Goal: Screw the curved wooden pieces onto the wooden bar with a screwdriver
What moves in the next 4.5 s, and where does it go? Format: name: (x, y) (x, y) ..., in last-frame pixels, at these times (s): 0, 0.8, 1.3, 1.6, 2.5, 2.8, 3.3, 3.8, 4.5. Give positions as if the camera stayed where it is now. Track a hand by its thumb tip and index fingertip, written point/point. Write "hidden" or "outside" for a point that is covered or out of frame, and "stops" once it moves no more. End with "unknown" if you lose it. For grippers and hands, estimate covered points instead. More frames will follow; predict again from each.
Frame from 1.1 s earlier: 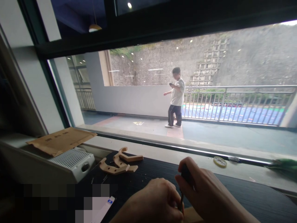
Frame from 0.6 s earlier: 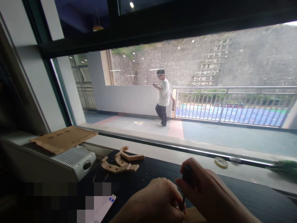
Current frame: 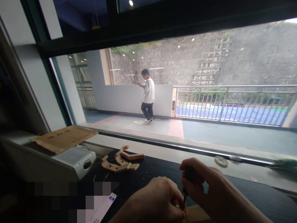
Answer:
left hand: (182, 221)/(184, 220) (180, 219)/(183, 221) (184, 220)/(185, 216) (186, 220)/(186, 214) (185, 220)/(186, 217) (186, 220)/(185, 219) (181, 219)/(184, 220) stops
right hand: (185, 182)/(180, 174) (182, 179)/(182, 177) (184, 177)/(184, 177) (183, 175)/(186, 179) (182, 183)/(182, 183) (183, 180)/(182, 180) (180, 177)/(182, 175) (183, 179)/(180, 174) (184, 182)/(182, 183)

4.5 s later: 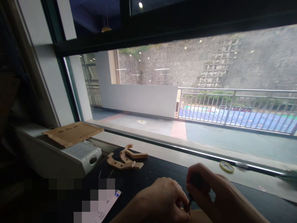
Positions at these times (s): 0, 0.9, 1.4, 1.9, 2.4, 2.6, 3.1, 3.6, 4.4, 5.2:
right hand: (190, 184)/(188, 185) (188, 182)/(187, 183) (188, 174)/(189, 175) (189, 179)/(192, 180) (190, 177)/(193, 181) (191, 185)/(189, 184) (189, 188)/(187, 187) (188, 181)/(184, 174) (187, 175)/(188, 176) (189, 191)/(188, 191)

